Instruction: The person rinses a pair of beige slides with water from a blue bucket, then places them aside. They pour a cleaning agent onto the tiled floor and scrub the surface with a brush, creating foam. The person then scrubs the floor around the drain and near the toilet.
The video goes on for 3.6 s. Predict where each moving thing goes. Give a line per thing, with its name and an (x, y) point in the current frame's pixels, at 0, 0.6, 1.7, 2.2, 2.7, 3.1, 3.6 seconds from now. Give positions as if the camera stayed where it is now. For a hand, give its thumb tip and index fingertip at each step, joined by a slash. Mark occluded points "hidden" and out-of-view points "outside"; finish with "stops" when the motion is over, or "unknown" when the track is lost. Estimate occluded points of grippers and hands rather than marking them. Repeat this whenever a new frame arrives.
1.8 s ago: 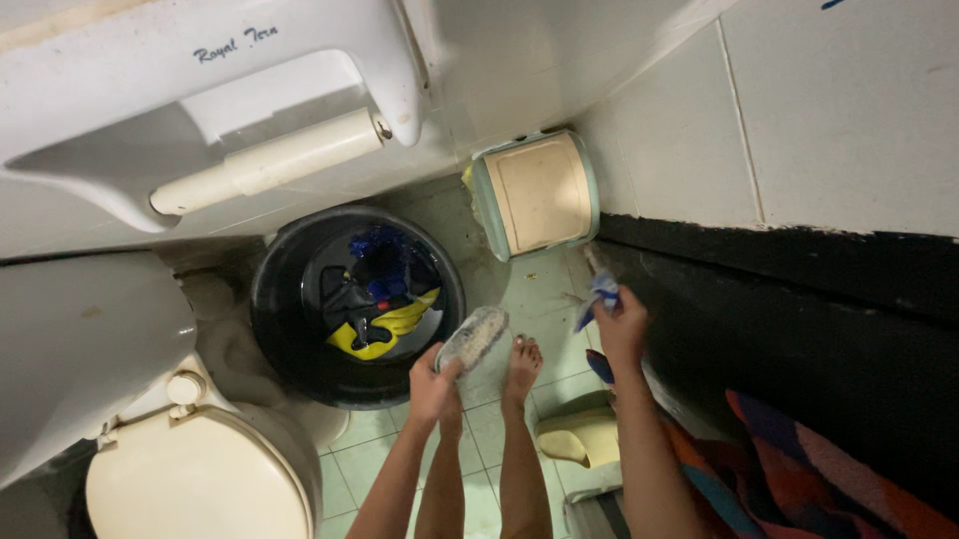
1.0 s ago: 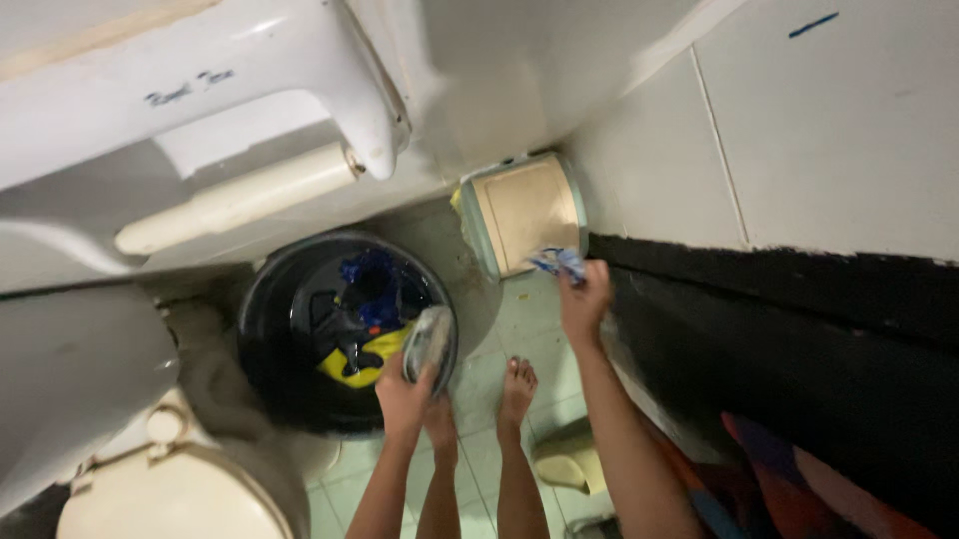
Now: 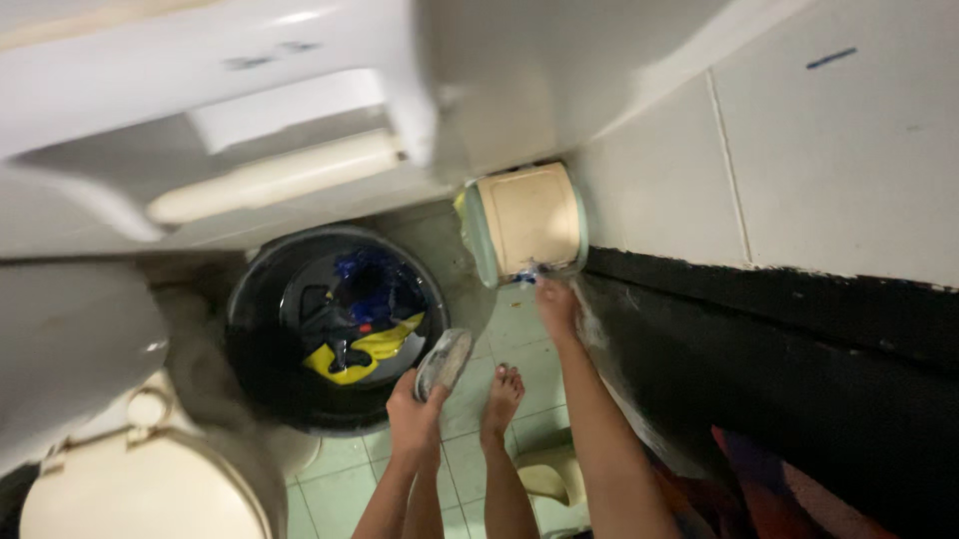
gray scrub brush: (444, 364) (396, 433) outside outside outside outside outside
left hand: (442, 385)/(429, 376) (375, 488)/(390, 457) outside outside outside outside outside
right hand: (537, 282)/(542, 277) (419, 442)/(382, 437) outside outside outside outside outside

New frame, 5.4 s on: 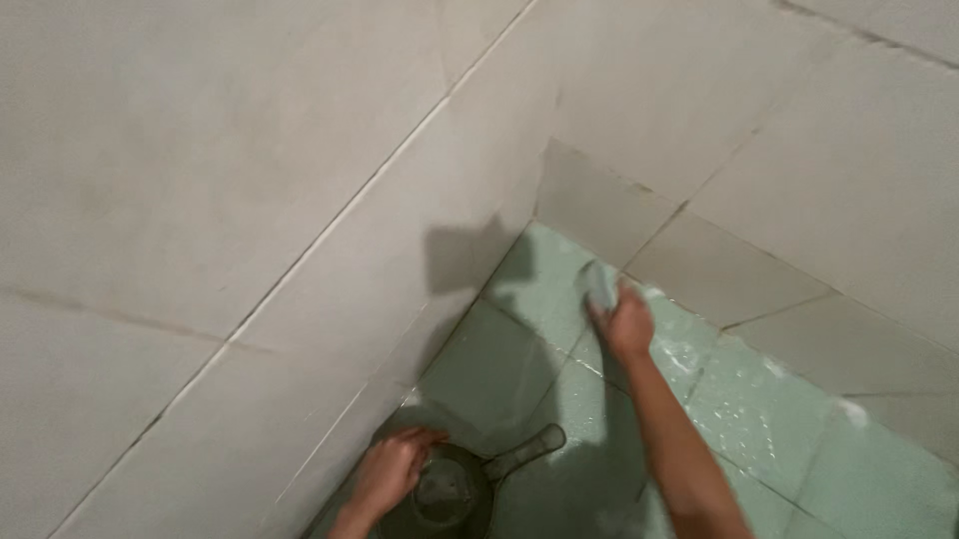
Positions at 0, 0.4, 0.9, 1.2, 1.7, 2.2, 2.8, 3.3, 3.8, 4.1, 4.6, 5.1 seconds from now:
gray scrub brush: (599, 289) (481, 354) (456, 360) (440, 391) (590, 321) (665, 399) (636, 417) (670, 414) (612, 487) (662, 533) outside outside
left hand: (417, 466)/(438, 444) outside/(415, 523) outside/(393, 531) (379, 538)/(392, 497) (390, 475)/(407, 466) (477, 418)/(488, 410) (550, 396)/(574, 375) (555, 398)/(577, 383) (550, 411)/(572, 405) (564, 417)/(585, 410) (584, 420)/(606, 414) (597, 424)/(621, 413)
right hand: (590, 320)/(594, 310) (471, 388)/(472, 358) (443, 397)/(463, 363) (433, 424)/(442, 383) (562, 341)/(590, 330) (653, 416)/(682, 410) (631, 437)/(643, 421) (662, 426)/(657, 427) (622, 501)/(630, 463) (686, 510)/(697, 500) (659, 529)/(668, 515) outside

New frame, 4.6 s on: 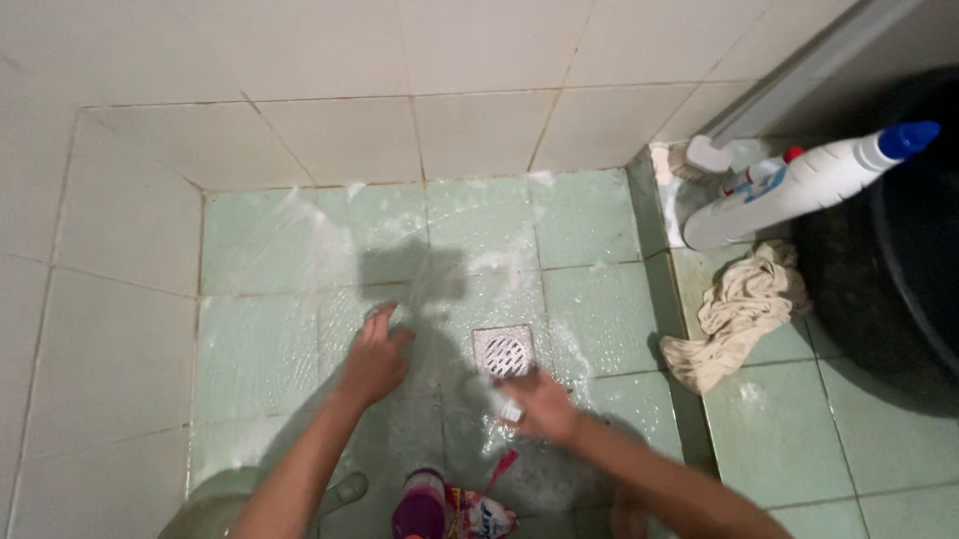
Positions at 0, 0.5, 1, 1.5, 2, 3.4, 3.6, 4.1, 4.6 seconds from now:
gray scrub brush: (509, 401) (573, 404) (576, 416) (639, 421) (622, 410) (623, 464) (623, 464) (623, 464) (604, 416)
beige rag: (739, 314) (739, 314) (739, 314) (739, 314) (739, 314) (825, 445) outside outside outside
left hand: (397, 358)/(410, 337) (409, 352)/(419, 326) (418, 340)/(432, 315) (420, 343)/(420, 315) (442, 371)/(430, 333) (497, 402)/(486, 370) outside outside (448, 355)/(430, 310)
right hand: (512, 378)/(514, 360) (584, 416)/(570, 381) (574, 438)/(590, 402) (614, 424)/(652, 423) (612, 425)/(649, 425) (832, 493)/(861, 481) outside outside (600, 437)/(619, 429)

